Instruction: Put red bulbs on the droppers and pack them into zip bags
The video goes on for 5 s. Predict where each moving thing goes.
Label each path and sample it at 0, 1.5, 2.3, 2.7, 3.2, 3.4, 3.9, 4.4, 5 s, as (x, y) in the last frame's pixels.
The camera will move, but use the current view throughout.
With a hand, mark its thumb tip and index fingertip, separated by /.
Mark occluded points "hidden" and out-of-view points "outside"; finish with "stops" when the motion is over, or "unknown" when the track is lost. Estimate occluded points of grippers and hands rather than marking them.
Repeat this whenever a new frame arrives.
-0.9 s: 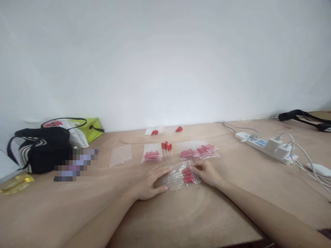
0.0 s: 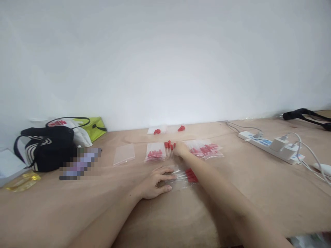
clear zip bag: (183, 178) (185, 175) (184, 176) (185, 176) (187, 174) (190, 157) (196, 148) stops
clear zip bag: (124, 154) (124, 154) (124, 154) (124, 154) (124, 154) (124, 154) (125, 153) (136, 162) (163, 183)
dropper with red bulb: (175, 148) (189, 168) hidden hidden hidden hidden hidden hidden hidden
left hand: (171, 189)/(177, 179) (171, 188)/(174, 168) (171, 188)/(176, 174) (170, 189)/(177, 177) (170, 186)/(176, 170) (162, 169)/(165, 159) (131, 158)/(129, 155) unknown
right hand: (174, 151)/(174, 149) (192, 164)/(192, 165) (194, 171)/(194, 168) (194, 164)/(198, 167) (195, 164)/(198, 166) (202, 149)/(202, 151) (206, 145)/(210, 145) (176, 156)/(175, 151) (173, 151)/(172, 145)

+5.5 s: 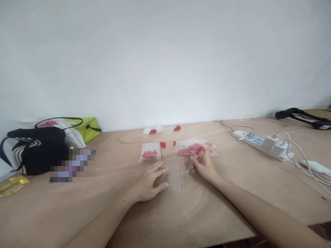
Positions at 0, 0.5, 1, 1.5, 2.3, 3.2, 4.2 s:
clear zip bag: (168, 178) (169, 174) (169, 172) (168, 175) (170, 174) (170, 172) (173, 173)
dropper with red bulb: (194, 160) (189, 164) (181, 168) (179, 173) (177, 177) (173, 181) (172, 181)
dropper with red bulb: (174, 148) (174, 148) (174, 148) (174, 148) (174, 148) (174, 148) (177, 139)
left hand: (167, 186)/(169, 170) (167, 187)/(169, 172) (168, 185)/(169, 170) (167, 184)/(169, 169) (164, 187)/(167, 173) (164, 187)/(167, 173) (164, 188)/(169, 177)
right hand: (190, 158)/(198, 146) (188, 159)/(194, 152) (186, 168)/(190, 163) (185, 173)/(188, 169) (183, 177)/(188, 173) (181, 174)/(186, 174) (173, 142)/(176, 137)

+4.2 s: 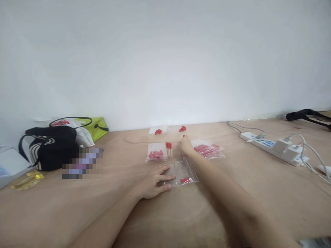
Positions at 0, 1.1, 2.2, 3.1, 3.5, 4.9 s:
dropper with red bulb: (184, 139) (188, 171) hidden hidden hidden hidden
dropper with red bulb: (171, 150) (171, 150) (170, 147) (192, 146) (200, 161) (182, 171)
left hand: (171, 188)/(175, 178) (170, 186)/(172, 168) (169, 186)/(168, 178) (169, 185)/(166, 180) (169, 186)/(171, 174) (169, 186)/(171, 168)
right hand: (179, 142)/(182, 137) (190, 170)/(191, 170) (170, 150)/(171, 148) (189, 148)/(190, 139) (204, 153)/(206, 151) (189, 170)/(189, 172)

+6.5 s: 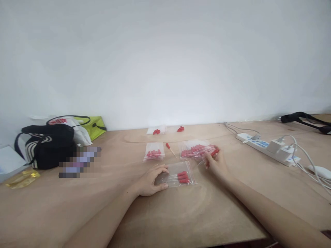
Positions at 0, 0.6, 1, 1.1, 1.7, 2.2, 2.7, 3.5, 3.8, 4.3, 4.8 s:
dropper with red bulb: (208, 158) (185, 166) (182, 170) (179, 170) (172, 171) (173, 170) (174, 169) (174, 169) hidden hidden hidden
dropper with red bulb: (170, 149) (170, 149) (170, 149) (170, 149) (170, 149) (168, 147) (197, 150) (185, 164) (178, 167) hidden hidden
left hand: (167, 187)/(169, 176) (167, 186)/(169, 168) (168, 187)/(170, 168) (168, 187)/(170, 168) (167, 187)/(172, 172) (168, 188)/(174, 174) (166, 186)/(173, 173) (167, 186)/(173, 172) (167, 186)/(173, 171) (167, 186)/(171, 170) (166, 165)/(168, 156)
right hand: (205, 151)/(213, 144) (191, 162)/(191, 160) (186, 169)/(189, 166) (187, 166)/(191, 167) (190, 159)/(187, 160) (165, 147)/(169, 146) (194, 149)/(201, 137) (192, 160)/(193, 160) (188, 168)/(189, 166) (188, 161)/(188, 159) (186, 164)/(191, 167)

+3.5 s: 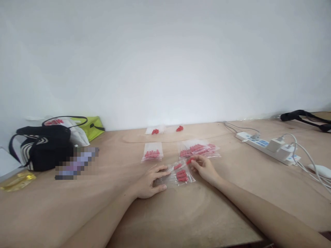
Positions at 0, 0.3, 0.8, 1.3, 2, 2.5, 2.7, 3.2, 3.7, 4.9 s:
clear zip bag: (177, 174) (177, 174) (177, 175) (177, 176) (164, 166) (165, 158) (165, 156) (166, 155) stops
zip bag of red droppers: (153, 152) (153, 152) (153, 152) (153, 149) (138, 152) stops
stack of filled zip bags: (153, 154) (153, 154) (153, 154) (153, 152) (137, 155) stops
dropper with red bulb: (184, 165) (177, 168) hidden hidden hidden hidden hidden hidden hidden hidden
left hand: (165, 187)/(171, 173) (166, 187)/(171, 172) (165, 188)/(170, 171) (165, 165)/(167, 157) (149, 161)/(151, 157) (162, 171)/(166, 164) (162, 166)/(166, 160) (158, 164)/(161, 163) stops
right hand: (191, 161)/(192, 160) (187, 168)/(188, 167) (187, 161)/(187, 159) (184, 165)/(190, 167) (173, 167)/(177, 167) (175, 168)/(179, 166) (178, 164)/(177, 163) (179, 160)/(181, 164) (178, 160)/(179, 163) (162, 164)/(163, 165)

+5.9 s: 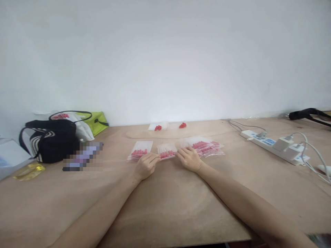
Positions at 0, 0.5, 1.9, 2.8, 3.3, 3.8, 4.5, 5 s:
clear zip bag: (167, 151) (166, 151) (158, 148) stops
zip bag of red droppers: (141, 150) (141, 150) (140, 142) (176, 153) stops
left hand: (159, 160)/(162, 161) (164, 163)/(166, 154) (135, 142)/(138, 141) (169, 163)/(173, 162) (170, 164)/(171, 164) stops
right hand: (178, 154)/(178, 157) (176, 161)/(181, 160) (191, 162)/(190, 163) (186, 160)/(182, 161) (185, 160)/(183, 160) (183, 160)/(181, 161) (182, 162)/(181, 161) (174, 163)/(175, 164)

